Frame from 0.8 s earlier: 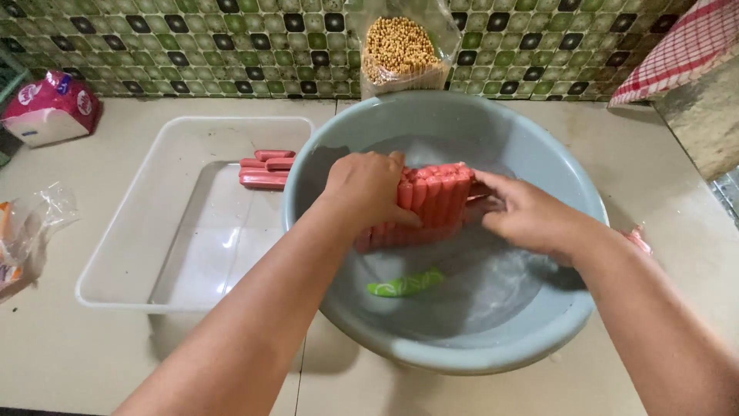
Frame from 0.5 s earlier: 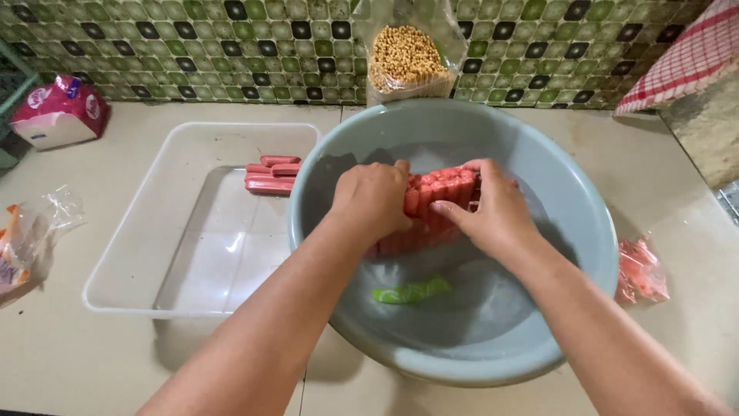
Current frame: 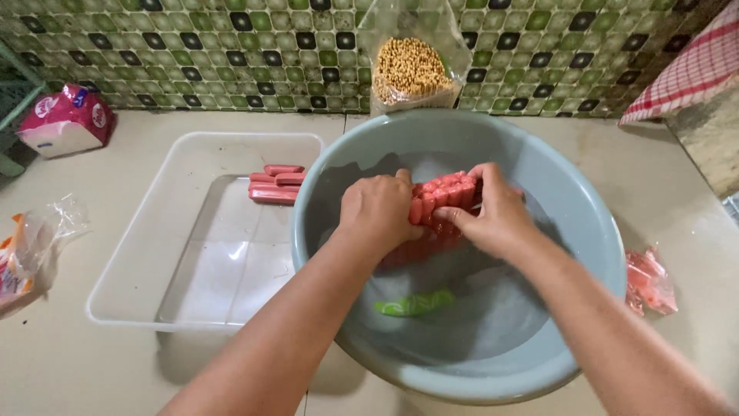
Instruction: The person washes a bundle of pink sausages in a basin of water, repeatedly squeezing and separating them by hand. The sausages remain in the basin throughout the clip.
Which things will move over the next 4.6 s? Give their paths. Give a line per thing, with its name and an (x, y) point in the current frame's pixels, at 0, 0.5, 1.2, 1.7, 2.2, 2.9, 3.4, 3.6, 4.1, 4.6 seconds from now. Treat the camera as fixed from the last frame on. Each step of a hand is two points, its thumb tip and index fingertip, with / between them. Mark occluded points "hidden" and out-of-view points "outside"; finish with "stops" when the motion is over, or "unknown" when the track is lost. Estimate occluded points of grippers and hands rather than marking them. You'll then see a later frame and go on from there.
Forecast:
bundle of pink sausages: (432, 217) (425, 217) (433, 217) (428, 218) (425, 222) (434, 227) (424, 225) (436, 222) (454, 208) (453, 207)
left hand: (416, 237)/(398, 192) (421, 241)/(399, 193) (418, 241)/(400, 194) (419, 234)/(396, 200) (419, 246)/(400, 198) (413, 214)/(385, 188) (407, 170)/(386, 165) (403, 158)/(397, 170) (406, 153)/(408, 185) (398, 163)/(408, 193)
right hand: (445, 212)/(473, 180) (464, 192)/(458, 176) (454, 181)/(449, 191) (462, 180)/(452, 181) (434, 184)/(449, 175) (441, 219)/(463, 205) (443, 219)/(463, 202) (449, 205)/(468, 192) (478, 142)/(472, 181) (483, 143)/(477, 183)

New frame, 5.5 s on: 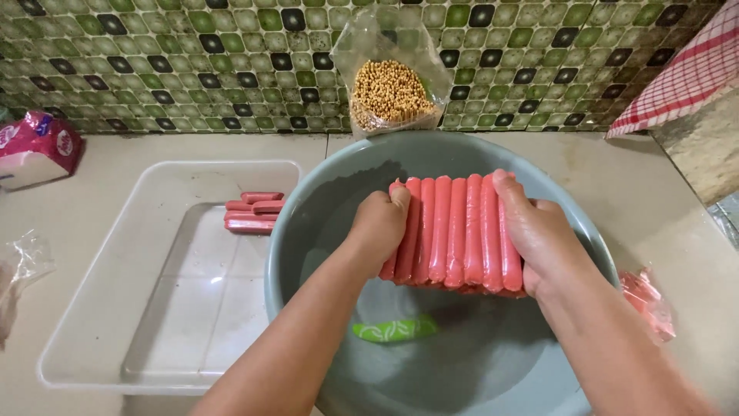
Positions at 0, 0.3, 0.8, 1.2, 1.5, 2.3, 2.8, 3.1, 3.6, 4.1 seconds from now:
bundle of pink sausages: (453, 233) (443, 234) (399, 254) (393, 246) (410, 259) (403, 281) stops
single pink sausage: (430, 199) (430, 199) (430, 199) (430, 199) (439, 204) (462, 221) (434, 227) stops
single pink sausage: hidden hidden (476, 234) (481, 249) (506, 260) (526, 236) (488, 233) (474, 244) stops
single pink sausage: hidden hidden hidden hidden hidden hidden (410, 191) (398, 191) (407, 231) (410, 241)
left hand: (397, 191)/(404, 220) (408, 169)/(390, 205) (377, 181)/(360, 210) (371, 195)/(348, 205) (415, 224)/(380, 195) (418, 226)/(427, 208) (406, 211)/(402, 196) (397, 200)/(392, 193) (409, 234)/(393, 252) (408, 230)/(399, 254)
right hand: (494, 169)/(489, 207) (489, 173)/(471, 212) (463, 248)/(470, 211) (471, 254)/(473, 201) (478, 243)/(478, 236) (486, 214)/(477, 200) (474, 215)/(468, 175) (424, 281)/(418, 282) (423, 352)/(396, 360) (432, 371)/(456, 383)

